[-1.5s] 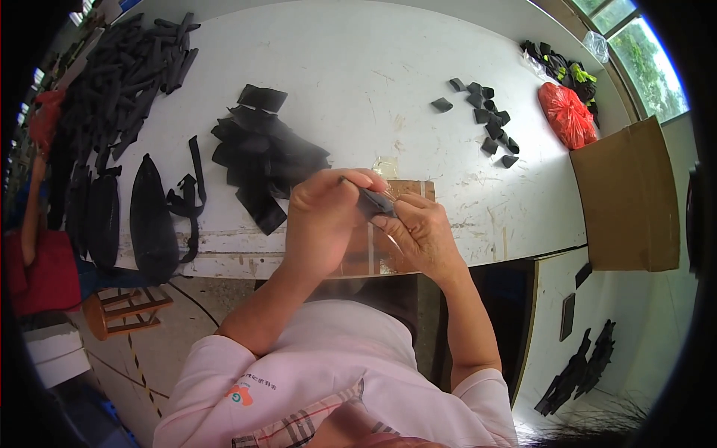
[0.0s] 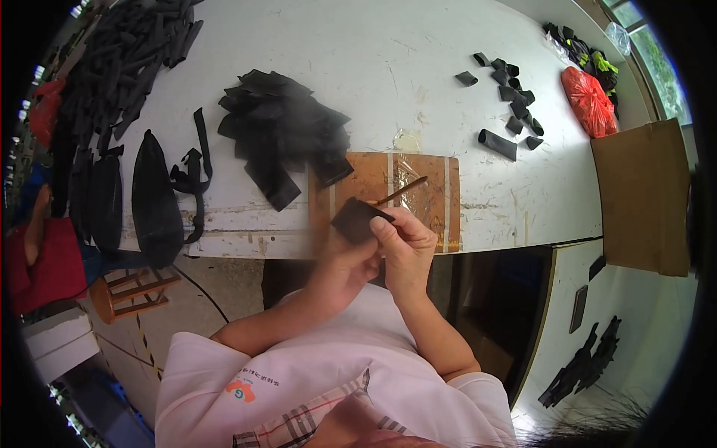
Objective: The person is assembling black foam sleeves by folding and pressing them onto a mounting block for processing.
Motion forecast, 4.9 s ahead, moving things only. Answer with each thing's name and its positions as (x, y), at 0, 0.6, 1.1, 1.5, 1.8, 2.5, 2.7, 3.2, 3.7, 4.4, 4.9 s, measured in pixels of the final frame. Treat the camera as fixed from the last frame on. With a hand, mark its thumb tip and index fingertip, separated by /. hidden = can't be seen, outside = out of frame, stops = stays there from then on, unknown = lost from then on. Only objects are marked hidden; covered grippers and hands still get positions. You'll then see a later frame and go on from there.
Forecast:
black fabric sleeve: (358, 221) (392, 241) (385, 254) (389, 212) (390, 217) (393, 254) (395, 238) (415, 238) (435, 206) (392, 179) (386, 177)
left hand: (372, 240)/(374, 229) (376, 244)/(378, 238) (376, 255)/(379, 248) (376, 233)/(375, 234) (373, 228)/(368, 213) (376, 267)/(390, 246) (388, 258)/(395, 235) (412, 207)/(421, 167) (408, 193)/(418, 157) (369, 181)/(369, 155) (369, 189)/(376, 175)
right hand: (374, 224)/(373, 219) (400, 244)/(405, 240) (395, 259)/(396, 249) (385, 239)/(394, 228) (400, 226)/(402, 221) (402, 232)/(399, 237) (407, 237)/(405, 240) (446, 178)/(438, 199) (425, 153)/(421, 178) (399, 168)/(386, 186) (383, 207)/(404, 195)

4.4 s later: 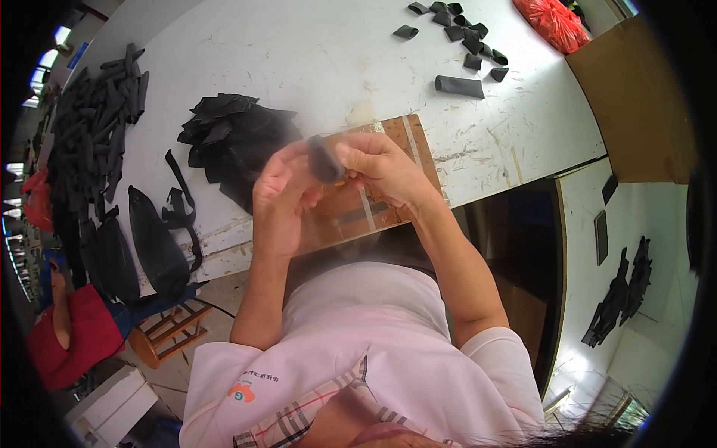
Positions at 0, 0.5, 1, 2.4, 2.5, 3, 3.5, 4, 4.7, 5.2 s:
black fabric sleeve: (325, 160) (325, 159) (358, 159) (489, 1) (470, 9) (456, 28) stops
black fabric sleeve: (239, 193) (239, 193) (239, 193) (239, 193) (239, 193) (294, 222) (335, 238) (336, 232) (335, 210) (319, 182)
left hand: (307, 169)/(306, 144) (295, 179)/(299, 163) (364, 173)/(356, 158) (225, 183)/(211, 179) (234, 196)/(213, 194) (284, 226)/(275, 229) (324, 217)/(326, 214) (318, 218)/(324, 219) (326, 224)/(325, 223) (326, 213)/(318, 204)
right hand: (335, 146)/(332, 167) (333, 188)/(351, 170) (341, 182)/(344, 174) (435, 18)/(398, 48) (438, 40)/(418, 58) (294, 215)/(293, 211) (343, 235)/(362, 227) (343, 227)/(349, 226) (332, 236)/(342, 205) (349, 216)/(350, 206)

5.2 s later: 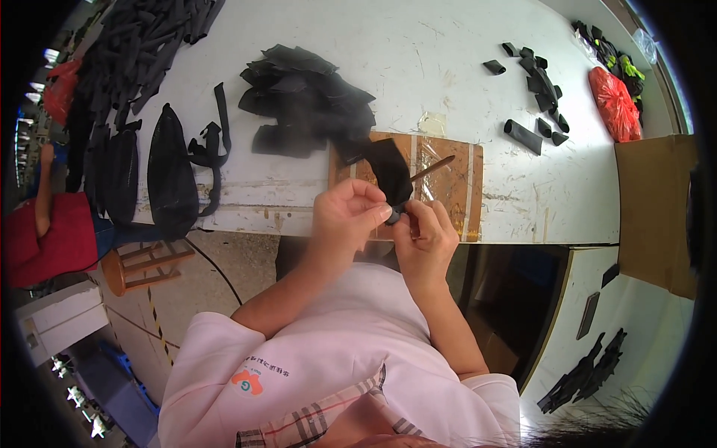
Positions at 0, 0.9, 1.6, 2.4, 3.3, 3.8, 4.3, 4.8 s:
black fabric sleeve: (389, 176) (399, 228) (417, 163) (425, 168) (438, 173) (471, 131) (507, 101) (507, 101)
black fabric sleeve: (282, 141) (282, 141) (282, 141) (282, 141) (282, 141) (282, 141) (279, 150) (403, 214)
left hand: (383, 208)/(378, 196) (404, 240)/(410, 210) (390, 142)/(425, 133) (425, 167)/(428, 158) (441, 175)/(446, 160) (327, 131)/(328, 120) (277, 157)/(271, 150) (362, 217)/(352, 175)
right hand: (400, 218)/(405, 210) (420, 216)/(418, 217) (446, 147)/(440, 168) (442, 152)/(431, 164) (419, 182)/(418, 180) (461, 158)/(455, 170) (393, 219)/(392, 218) (401, 206)/(401, 198)

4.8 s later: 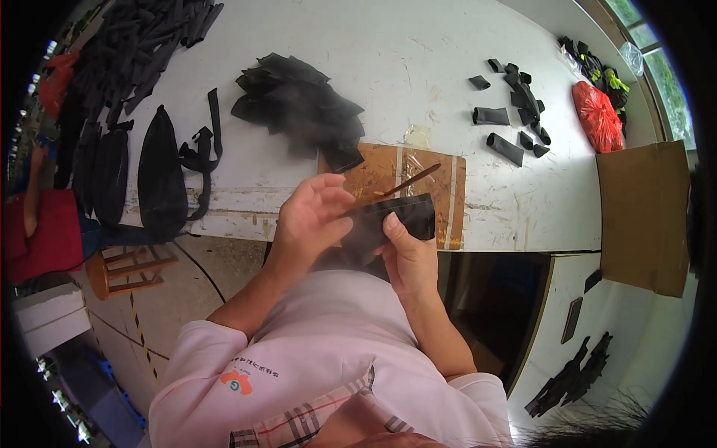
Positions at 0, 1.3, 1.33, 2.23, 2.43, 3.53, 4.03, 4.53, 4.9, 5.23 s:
black fabric sleeve: (390, 222) (380, 251) (381, 251) (394, 208) (378, 203) (402, 217) (430, 178) (422, 190) (399, 171) (416, 177)
left hand: (351, 224)/(341, 183) (356, 253)/(356, 248) (356, 254)/(355, 250) (372, 235)/(371, 232) (362, 217)/(361, 215) (390, 221)/(396, 208) (408, 157)/(438, 143) (408, 182)/(411, 160) (378, 162)/(403, 146) (411, 177)/(419, 156)
right hand: (388, 214)/(387, 207) (374, 248)/(398, 236) (375, 256)/(394, 243) (374, 244)/(384, 223) (379, 229)/(383, 219) (403, 220)/(409, 221) (453, 150)/(448, 178) (424, 163)/(420, 179) (412, 164)/(410, 182) (417, 160)/(406, 172)

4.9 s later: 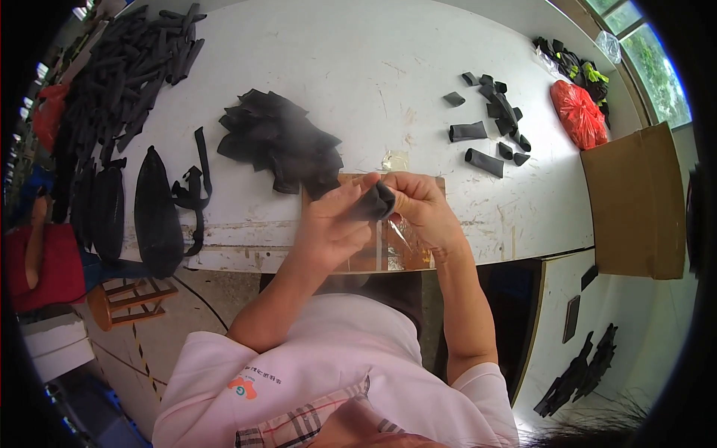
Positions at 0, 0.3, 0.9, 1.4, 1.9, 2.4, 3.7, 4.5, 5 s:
black fabric sleeve: (373, 203) (387, 205) (407, 210) (369, 194) (478, 136) stops
black fabric sleeve: (322, 185) (322, 185) (322, 185) (318, 178) (316, 174) (355, 241) (347, 231) (358, 230) (385, 233)
left hand: (352, 197)/(376, 178) (384, 208)/(390, 187) (403, 220)/(401, 214) (353, 191)/(366, 184) (330, 195)/(326, 191) (323, 277)/(328, 270) (349, 252)/(349, 247) (345, 258)/(349, 237) (377, 246)/(375, 236)
right hand: (386, 195)/(386, 211) (391, 190)/(383, 201) (384, 222)/(387, 220) (377, 220)/(396, 222) (455, 171)/(431, 190) (355, 235)/(350, 241) (359, 258)/(366, 254) (365, 244)/(365, 251) (387, 243)/(396, 251)

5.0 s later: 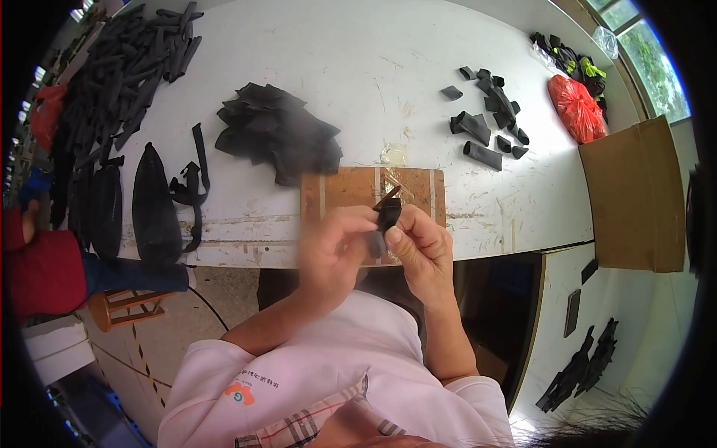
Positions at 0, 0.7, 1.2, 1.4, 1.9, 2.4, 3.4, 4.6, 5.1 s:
black fabric sleeve: (384, 222) (381, 191) (393, 194) (370, 180) (397, 197) (396, 198) (381, 196) (453, 91) (453, 91)
black fabric sleeve: hidden hidden hidden hidden hidden hidden hidden (295, 189) (324, 186)
left hand: (376, 234)/(374, 223) (357, 190)/(377, 177) (381, 195)/(385, 178) (360, 191)/(367, 177) (406, 209)/(396, 198) (404, 202)/(407, 186) (353, 179)/(358, 182) (279, 177)/(290, 168) (269, 170)/(261, 159)
right hand: (386, 231)/(395, 239) (395, 179)/(393, 202) (403, 177)/(401, 191) (379, 208)/(403, 193) (383, 213)/(387, 213) (386, 208)/(390, 194) (377, 212)/(396, 217) (301, 200)/(304, 187) (322, 193)/(329, 192)

